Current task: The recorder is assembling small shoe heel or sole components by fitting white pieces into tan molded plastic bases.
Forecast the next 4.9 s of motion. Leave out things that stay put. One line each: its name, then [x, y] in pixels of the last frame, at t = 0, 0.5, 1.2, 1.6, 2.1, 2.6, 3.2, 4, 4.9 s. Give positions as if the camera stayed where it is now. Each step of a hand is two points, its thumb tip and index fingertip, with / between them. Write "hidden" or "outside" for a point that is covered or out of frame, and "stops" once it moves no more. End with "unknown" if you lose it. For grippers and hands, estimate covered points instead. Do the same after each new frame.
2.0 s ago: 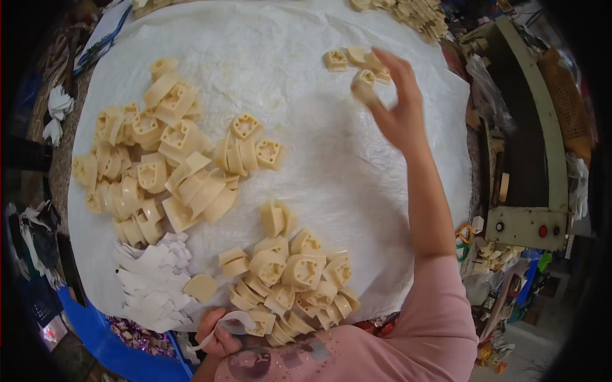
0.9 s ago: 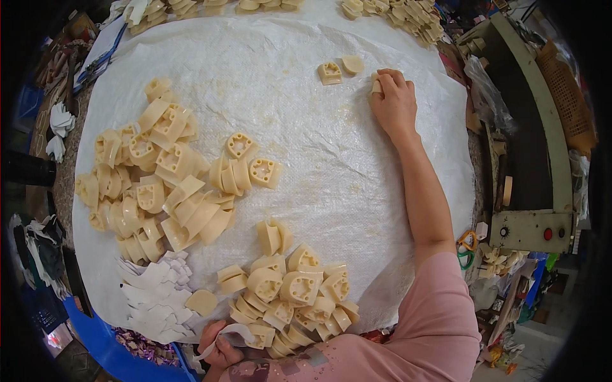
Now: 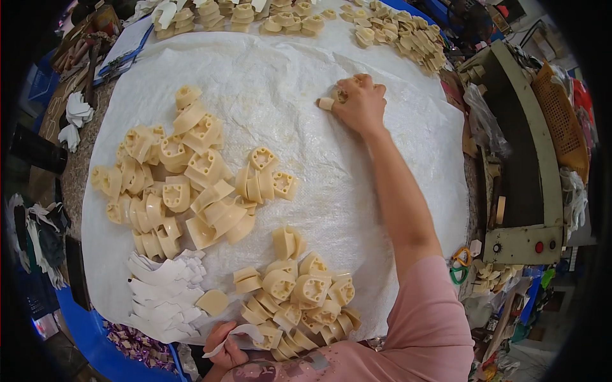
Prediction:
tan plastic heel block: [341, 95] [379, 91] hidden hidden hidden hidden hidden hidden hidden
tan plastic heel block: [360, 78] [384, 79] hidden hidden hidden hidden hidden hidden hidden
pile of tan plastic heel blocks: [298, 294] [298, 294] [277, 298] [287, 330] [290, 289] [298, 286] stops
curved white and purple foil strip: [238, 330] [239, 335] [221, 322] [208, 318] [299, 308] [272, 309] [281, 334] [248, 364] [223, 352]
tan plastic heel block: hidden hidden hidden hidden hidden hidden [337, 296] [349, 304] [348, 319]
tan plastic heel block: hidden hidden [287, 354] [287, 354] [287, 354] [287, 354] [275, 365] [260, 379] [261, 365]
left hand: [228, 337]/[228, 323] [230, 340]/[229, 326] [212, 329]/[217, 313] [206, 324]/[216, 308] [284, 304]/[296, 300] [266, 308]/[276, 306] [271, 333]/[279, 330] [254, 358]/[261, 359] [222, 357]/[236, 340]
right hand: [341, 97]/[345, 83] [382, 77]/[379, 74] [290, 322]/[258, 302] [304, 340]/[292, 294] [307, 302]/[318, 285] [342, 309]/[361, 292] [340, 297]/[347, 277] [337, 311]/[362, 289] [356, 325]/[354, 318]

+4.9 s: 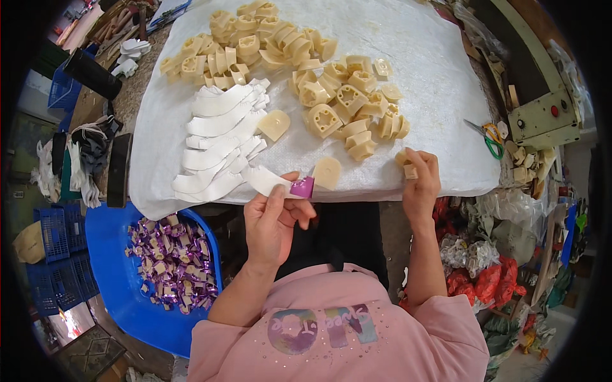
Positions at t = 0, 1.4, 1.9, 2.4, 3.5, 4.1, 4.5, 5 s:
curved white and purple foil strip: [278, 185] [284, 195] [286, 207] [286, 202] [312, 224] [315, 196] [329, 212] [322, 228]
tan plastic heel block: [403, 159] [319, 217] [322, 217] [307, 202] [325, 238] [299, 217] [325, 224] [324, 231]
left hand: [277, 187]/[293, 169] [286, 205]/[312, 185] [292, 215]/[313, 194] [276, 208]/[282, 195] [319, 226]/[308, 224] [295, 226]/[292, 227] [313, 235]/[317, 232] [316, 237]/[308, 237]
right hand: [412, 173]/[408, 150] [327, 208]/[332, 207] [329, 209]/[332, 204] [327, 217]/[319, 207] [324, 234]/[320, 231] [334, 224]/[332, 209] [353, 218]/[338, 207] [338, 223]/[327, 201]

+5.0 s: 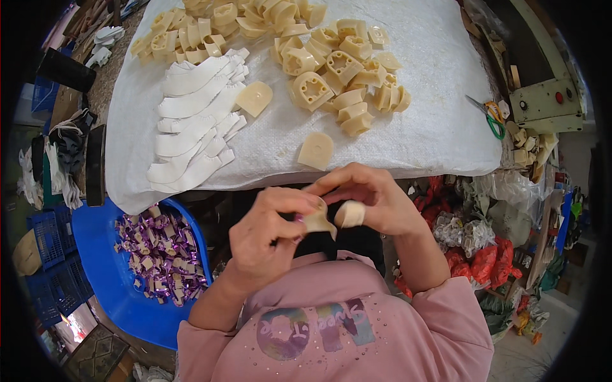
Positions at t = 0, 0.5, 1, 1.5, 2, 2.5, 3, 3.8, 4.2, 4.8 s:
curved white and purple foil strip: [314, 216] [308, 200] [311, 201] [308, 204] [303, 194] [305, 209] [300, 190] [314, 192] [301, 223] [318, 221]
tan plastic heel block: [317, 219] [317, 205] [319, 208] [323, 203] [309, 212] [315, 219] [310, 203] [314, 198] [310, 208] [311, 207]
left hand: [307, 225]/[297, 227] [309, 209]/[301, 198] [314, 208]/[306, 199] [319, 232]/[316, 214] [298, 210]/[304, 171] [312, 232]/[303, 167] [309, 214]/[290, 154] [346, 247]/[297, 157] [312, 212]/[308, 178] [330, 209]/[310, 184]
right hand: [333, 209]/[319, 183] [327, 185]/[314, 162] [320, 201]/[323, 189] [326, 217]/[317, 162] [315, 207]/[309, 185] [315, 209]/[292, 201] [319, 199]/[296, 176] [309, 210]/[307, 180] [321, 178]/[315, 188] [326, 184]/[311, 186]

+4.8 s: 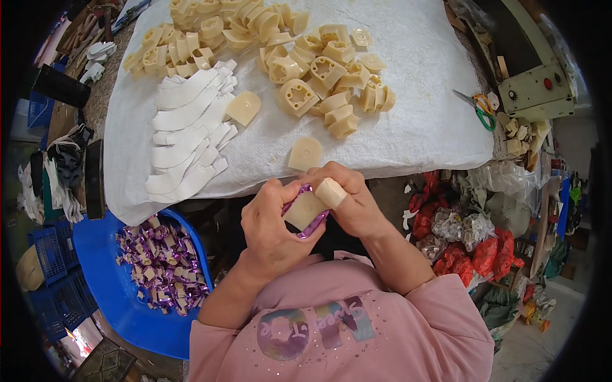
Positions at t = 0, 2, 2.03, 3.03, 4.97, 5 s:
curved white and purple foil strip: [312, 223] [142, 257] [149, 253] hidden hidden hidden
tan plastic heel block: [304, 210] [143, 260] [150, 256] hidden hidden hidden
curved white and purple foil strip: hidden [213, 142] [210, 144] [168, 153] [179, 145] [180, 145]
left hand: [323, 212]/[301, 188] [147, 254]/[129, 248] [153, 244]/[137, 236] [175, 189]/[155, 168] [163, 167]/[157, 152] [164, 167]/[159, 153]
right hand: [317, 188]/[303, 191] [225, 148]/[211, 139] [220, 150]/[204, 142] [183, 151]/[176, 149] [212, 147]/[193, 142] [211, 147]/[191, 142]

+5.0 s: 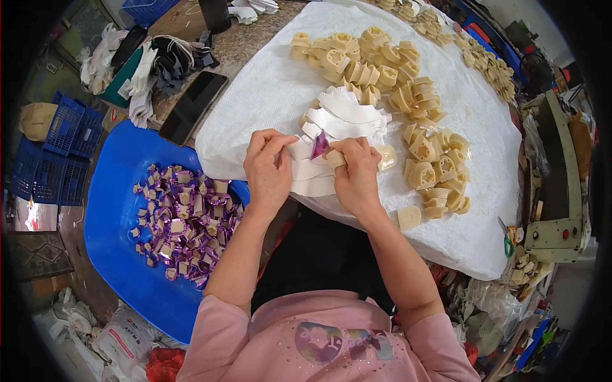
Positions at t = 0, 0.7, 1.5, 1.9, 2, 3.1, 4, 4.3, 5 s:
tan plastic heel block: [409, 218] [409, 218] [409, 218] [409, 218] [409, 218] [412, 230] [410, 245] [404, 243] [394, 230]
curved white and purple foil strip: [316, 145] [309, 141] [305, 141] [408, 139] [438, 141] [359, 208] [375, 219] [371, 224] [380, 226]
left hand: [285, 150]/[293, 137] [306, 155]/[305, 149] [295, 149]/[294, 150] [282, 150]/[278, 143] [278, 149]/[270, 132] [350, 203]/[364, 197] [379, 229]/[392, 218] [378, 232]/[387, 218] [376, 229]/[380, 221]
right hand: [339, 165]/[329, 151] [332, 163]/[314, 151] [324, 160]/[317, 152] [416, 152]/[411, 145] [443, 158]/[437, 149] [413, 240]/[413, 222] [409, 241]/[426, 238] [400, 235]/[419, 234] [396, 246]/[403, 232]

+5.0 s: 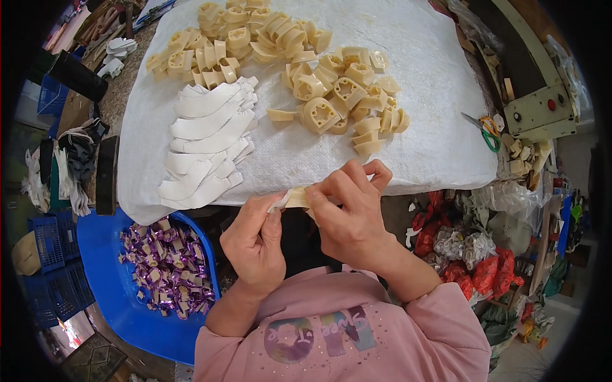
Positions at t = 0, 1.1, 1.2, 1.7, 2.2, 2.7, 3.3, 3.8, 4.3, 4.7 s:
tan plastic heel block: [299, 199] [303, 213] [277, 195] [312, 220] [301, 214] [306, 216] [308, 199] [303, 197] [308, 210] [300, 212]
curved white and purple foil strip: [280, 202] [284, 207] [285, 181] [319, 203] [294, 216] [301, 213] [290, 192] [292, 197] [294, 204] [291, 195]
left hand: [275, 208]/[279, 195] [289, 218]/[292, 215] [273, 213]/[277, 207] [299, 228]/[303, 229] [299, 213]/[302, 214] [309, 220]/[303, 225] [301, 198]/[297, 189] [307, 210]/[299, 203] [301, 209]/[304, 167] [274, 212]/[290, 164]
right hand: [319, 211]/[310, 197] [308, 224]/[300, 209] [303, 232]/[300, 207] [347, 202]/[327, 192] [322, 208]/[310, 188] [313, 212]/[298, 174] [313, 194]/[310, 181] [317, 209]/[316, 182] [308, 223]/[304, 181] [312, 204]/[295, 187]

